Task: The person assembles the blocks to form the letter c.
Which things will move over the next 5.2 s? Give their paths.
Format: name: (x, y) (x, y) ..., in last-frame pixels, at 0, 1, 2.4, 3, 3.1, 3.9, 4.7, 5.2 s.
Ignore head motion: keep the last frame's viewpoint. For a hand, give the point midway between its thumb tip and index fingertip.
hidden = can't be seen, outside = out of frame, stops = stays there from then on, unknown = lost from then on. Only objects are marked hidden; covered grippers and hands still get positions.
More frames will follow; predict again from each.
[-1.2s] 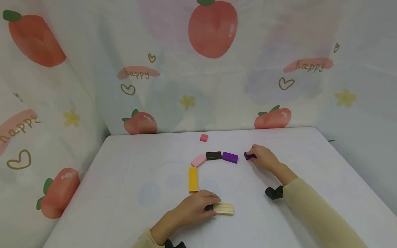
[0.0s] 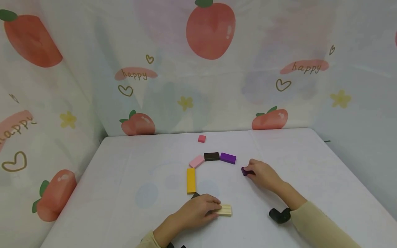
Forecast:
dark purple rectangular block: (247, 171) (243, 179) (239, 197) (238, 203) (237, 204) (238, 207) stops
right hand: (252, 173) (249, 181) (245, 199) (244, 206) (244, 207) (240, 209) (237, 210) (236, 210)

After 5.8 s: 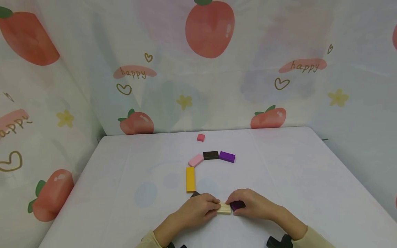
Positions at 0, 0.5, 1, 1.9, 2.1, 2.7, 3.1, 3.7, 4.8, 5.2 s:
small pink square block: (201, 138) (201, 138) (201, 138) (201, 138) (201, 138) (201, 138) (201, 138) (199, 137) (238, 145) (244, 152)
right hand: (236, 209) (237, 208) (236, 208) (233, 171) (231, 163) (217, 144) (210, 140) (206, 141) (245, 147) (251, 156)

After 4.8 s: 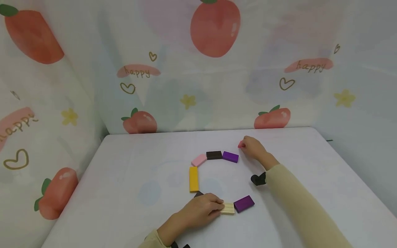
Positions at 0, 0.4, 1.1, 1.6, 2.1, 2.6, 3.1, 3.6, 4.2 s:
small pink square block: (241, 145) (248, 153) (251, 168) (251, 176) (252, 184) (253, 189) stops
right hand: (248, 147) (254, 157) (258, 173) (258, 182) (258, 190) (259, 195) stops

